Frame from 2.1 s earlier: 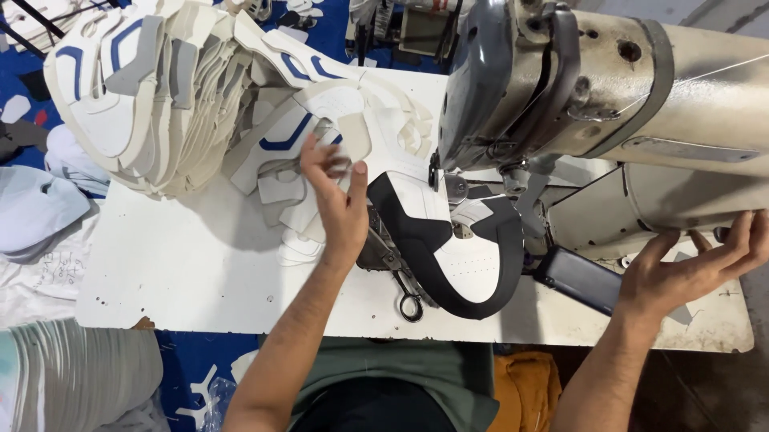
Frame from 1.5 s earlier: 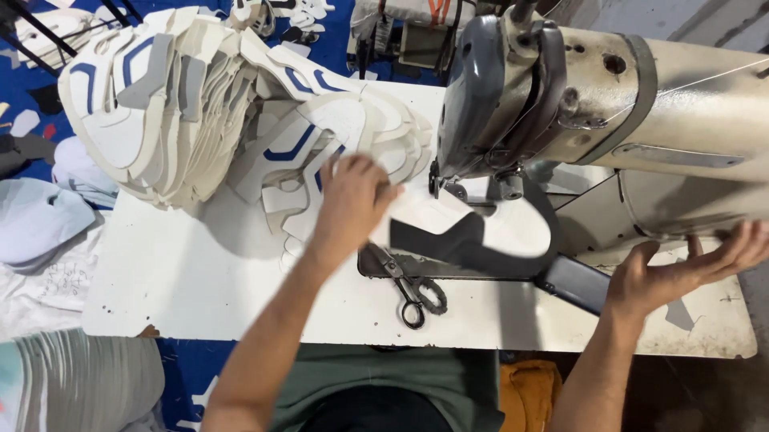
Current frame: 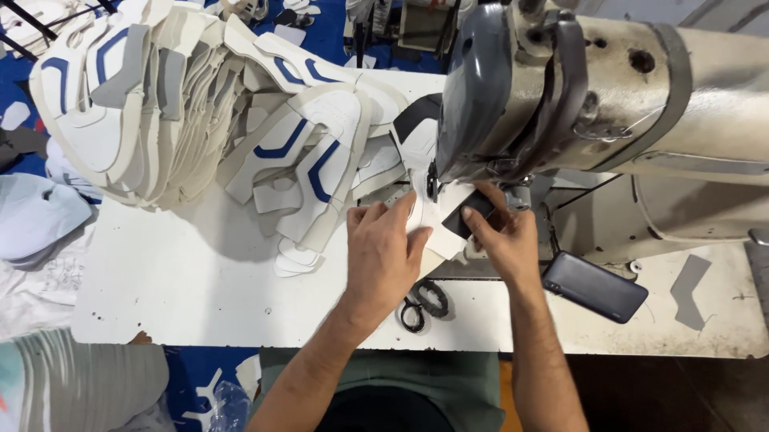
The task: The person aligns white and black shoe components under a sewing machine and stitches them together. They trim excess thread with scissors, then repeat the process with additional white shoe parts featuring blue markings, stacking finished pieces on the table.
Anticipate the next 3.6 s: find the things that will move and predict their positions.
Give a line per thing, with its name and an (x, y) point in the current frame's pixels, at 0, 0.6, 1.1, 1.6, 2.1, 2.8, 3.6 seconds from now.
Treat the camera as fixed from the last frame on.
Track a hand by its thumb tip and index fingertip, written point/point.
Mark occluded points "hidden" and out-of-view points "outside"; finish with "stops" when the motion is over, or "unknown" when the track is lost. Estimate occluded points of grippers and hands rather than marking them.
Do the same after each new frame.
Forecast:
black and white shoe upper: (435, 204) (441, 196) (439, 197) (465, 197) (469, 203) (467, 206) (474, 199)
left hand: (432, 231)/(416, 194) (432, 204)/(423, 180) (444, 237)/(424, 196) (429, 232)/(433, 218) (416, 225)/(407, 215) (421, 192)/(421, 189) (425, 196)/(426, 192)
right hand: (466, 213)/(475, 186) (467, 195)/(472, 185) (467, 197)/(476, 181) (468, 208)/(480, 180) (468, 215)/(483, 187) (697, 254)/(759, 224) (682, 239)/(753, 225)

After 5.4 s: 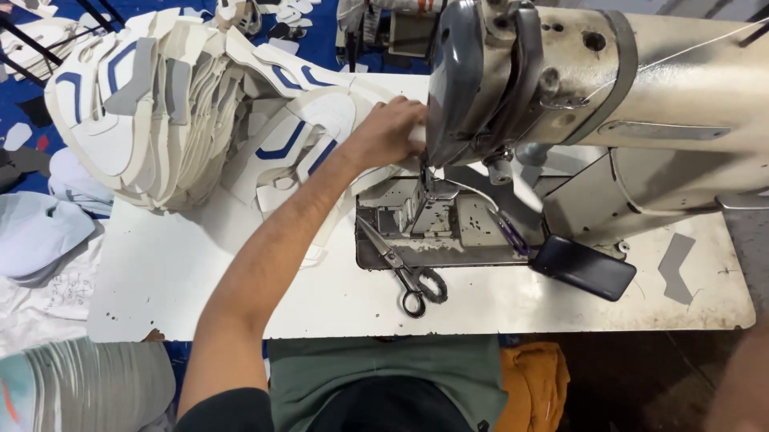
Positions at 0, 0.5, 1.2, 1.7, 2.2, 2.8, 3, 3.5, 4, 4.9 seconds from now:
black and white shoe upper: (423, 134) (407, 77) (273, 137) (255, 145) (260, 149) (191, 184) (289, 220) (307, 306) (40, 142) (198, 271)
black-handled scissors: (402, 269) (402, 269) (402, 269) (376, 287) (334, 317) (379, 277) (361, 305) stops
left hand: (425, 158)/(427, 139) (401, 86)/(382, 69) (286, 198)/(269, 211) (256, 215)/(237, 189) (263, 214)/(246, 194) (196, 297)/(166, 261) (279, 329)/(266, 297) (223, 323)/(219, 281) outside (143, 221)/(163, 173)

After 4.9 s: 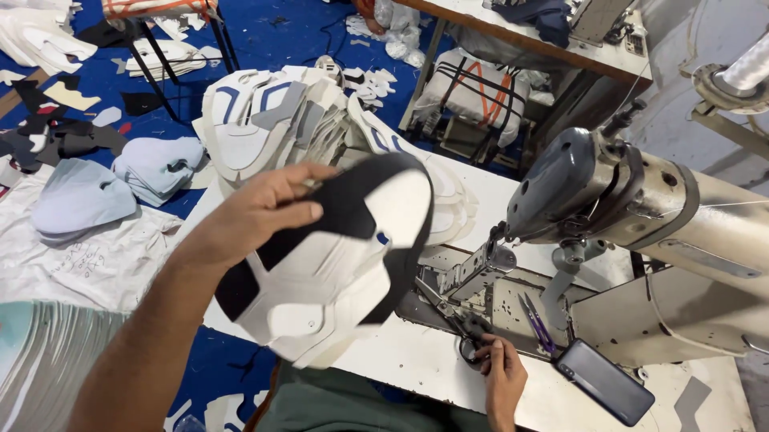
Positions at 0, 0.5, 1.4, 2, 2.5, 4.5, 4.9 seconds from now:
black and white shoe upper: (336, 258) (308, 207) hidden hidden hidden hidden hidden
left hand: (317, 204)/(338, 173) (275, 171)/(277, 130) (329, 154)/(341, 152) (316, 231)/(316, 224) (342, 263)/(335, 248) outside outside
right hand: (497, 341)/(484, 337) (497, 341)/(484, 337) (493, 338)/(482, 335) (503, 338)/(485, 335) (507, 341)/(487, 338) (309, 361)/(275, 341) unknown

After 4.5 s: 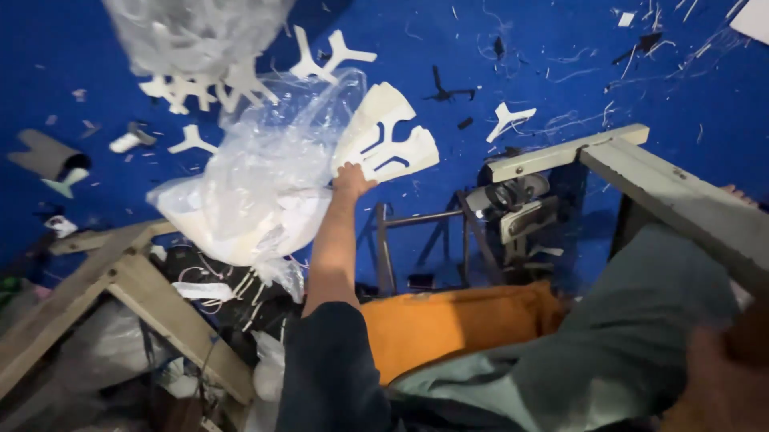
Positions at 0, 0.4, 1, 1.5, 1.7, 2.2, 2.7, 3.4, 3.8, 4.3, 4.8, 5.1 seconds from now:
small stack of white shoe uppers with blue stripes: (384, 138) (380, 137) (432, 147) (354, 25) hidden outside outside outside stops
left hand: (378, 187)/(358, 170) (361, 165)/(343, 145) (409, 171)/(400, 155) (372, 109)/(292, 79) unknown

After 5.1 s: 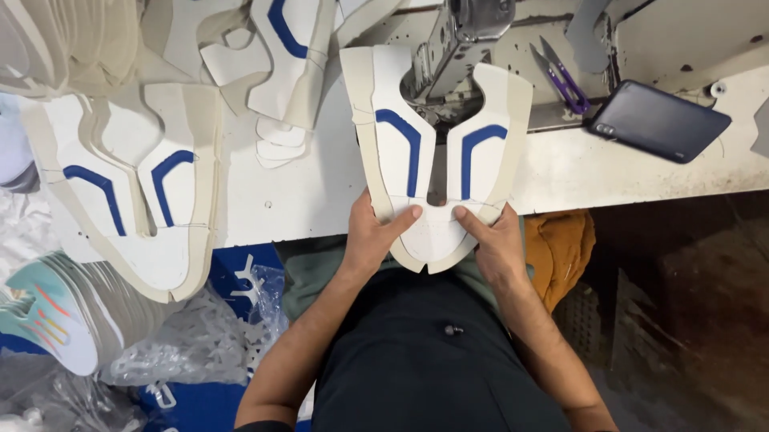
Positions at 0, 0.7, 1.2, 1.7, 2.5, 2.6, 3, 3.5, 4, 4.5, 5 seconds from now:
white shoe upper with blue stripes: (437, 168) (438, 174) (441, 171) (467, 39) (481, 5) (477, 4) (462, 7) outside (470, 7) (455, 33) (464, 40)
small white tab piece: (437, 214) (437, 217) (438, 219) (467, 91) (479, 41) (483, 42) (480, 40) (477, 36) (474, 35) hidden hidden
left hand: (419, 210)/(408, 187) (416, 213)/(408, 193) (417, 213)/(405, 192) (434, 86)/(420, 50) (451, 33)/(438, 0) (448, 31)/outside (458, 32)/outside (445, 32)/outside (443, 29)/outside (419, 13)/outside outside
right hand: (457, 212)/(462, 192) (458, 213)/(461, 196) (461, 218)/(468, 199) (502, 82)/(530, 44) (524, 31)/outside (535, 23)/outside outside outside outside (471, 64)/(486, 28) (463, 73)/(483, 42)

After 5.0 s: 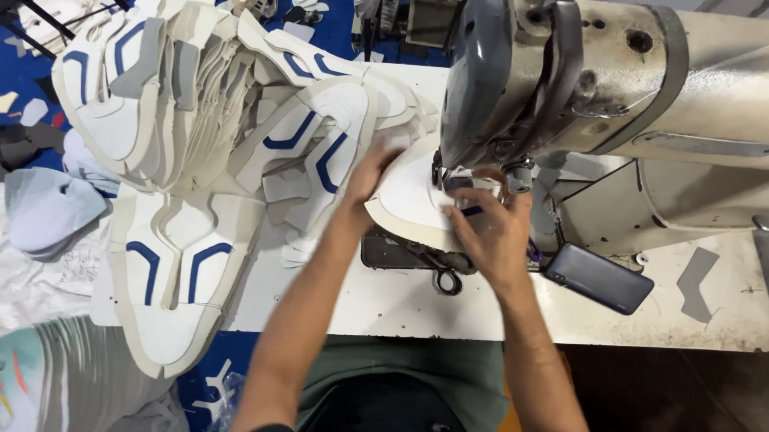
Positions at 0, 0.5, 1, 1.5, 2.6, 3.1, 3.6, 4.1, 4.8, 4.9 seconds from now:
white shoe upper with blue stripes: (447, 192) (446, 193) (436, 203) (458, 189) (442, 187) (428, 180) (419, 195) (411, 192) (410, 183) (406, 184)
left hand: (403, 165)/(407, 154) (426, 197)/(417, 176) (422, 175)/(421, 159) (420, 178)/(406, 158) (436, 187)/(419, 165) (433, 194)/(412, 170) (426, 216)/(417, 196) (429, 207)/(417, 194) (427, 187)/(419, 179) (426, 189)/(417, 177)
right hand: (446, 212)/(458, 195) (446, 204)/(454, 184) (451, 216)/(453, 188) (702, 249)/(765, 215) (441, 226)/(471, 186) (465, 211)/(475, 175) (478, 216)/(483, 188) (462, 222)/(468, 191) (460, 187)/(466, 164) (464, 180)/(462, 164)

